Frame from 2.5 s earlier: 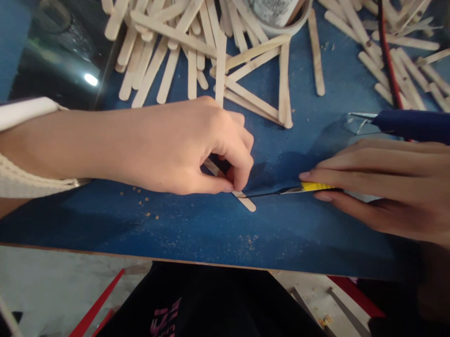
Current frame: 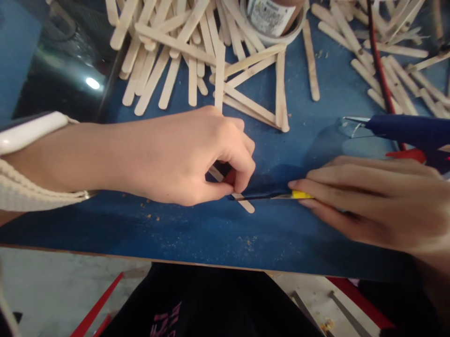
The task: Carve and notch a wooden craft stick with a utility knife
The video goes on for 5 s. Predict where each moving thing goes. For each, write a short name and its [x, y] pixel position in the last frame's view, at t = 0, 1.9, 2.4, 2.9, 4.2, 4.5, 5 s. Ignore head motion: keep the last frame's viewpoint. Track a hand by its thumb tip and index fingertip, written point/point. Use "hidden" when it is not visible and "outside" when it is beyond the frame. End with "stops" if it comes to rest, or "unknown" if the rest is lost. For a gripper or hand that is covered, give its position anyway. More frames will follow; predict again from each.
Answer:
yellow utility knife: [294, 195] hidden [295, 198] [300, 197] [299, 198] [291, 199] [287, 201]
left hand: [228, 179]/[233, 201] [242, 184]/[231, 195] [243, 184]/[230, 195] [240, 184]/[229, 193] [227, 183]/[231, 200] [225, 183]/[233, 200] [223, 183]/[232, 200]

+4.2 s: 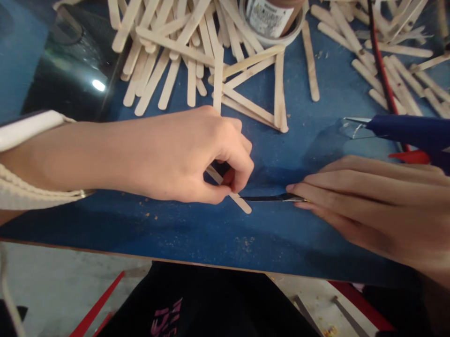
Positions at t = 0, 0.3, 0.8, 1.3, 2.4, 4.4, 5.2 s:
yellow utility knife: [298, 198] [290, 200] [286, 201] [298, 197] [288, 199] hidden [298, 197]
left hand: [226, 182]/[229, 200] [224, 182]/[231, 200] [221, 182]/[230, 200] [222, 182]/[228, 199] [224, 182]/[228, 199] [237, 185]/[228, 194] [234, 184]/[228, 197]
right hand: [315, 197]/[296, 201] [307, 198]/[291, 200] [301, 197]/[284, 201] [317, 197]/[297, 199] [305, 196]/[291, 203] unknown

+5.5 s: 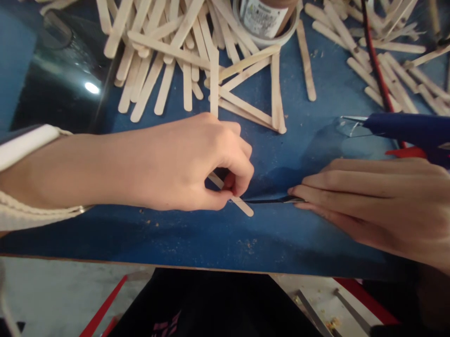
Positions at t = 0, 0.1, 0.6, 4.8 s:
right hand: [316, 200]/[287, 204] [313, 198]/[286, 207] [313, 193]/[296, 202] [311, 197]/[291, 211]

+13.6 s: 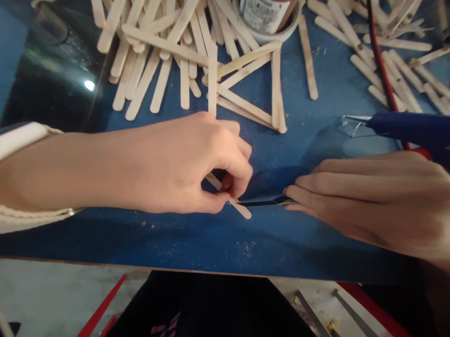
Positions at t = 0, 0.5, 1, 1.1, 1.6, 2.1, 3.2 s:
yellow utility knife: hidden hidden [294, 200] [291, 201] [289, 201] hidden [282, 205]
left hand: [239, 189]/[228, 201] [232, 189]/[230, 204] [233, 187]/[228, 204] [229, 188]/[229, 204] [231, 188]/[227, 206] [229, 189]/[227, 205] [253, 193]/[227, 198]

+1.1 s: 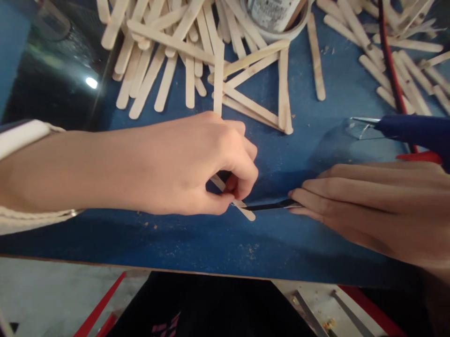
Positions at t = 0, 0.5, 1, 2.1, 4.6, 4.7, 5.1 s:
yellow utility knife: [297, 204] [295, 204] hidden [287, 207] [317, 169] [311, 173] [320, 195]
wooden craft stick: [231, 197] [232, 196] [232, 196] [232, 197] [223, 185] [223, 185] [251, 178]
left hand: [233, 189]/[232, 205] [236, 190]/[230, 207] [233, 190]/[231, 207] [259, 195]/[230, 200] unknown

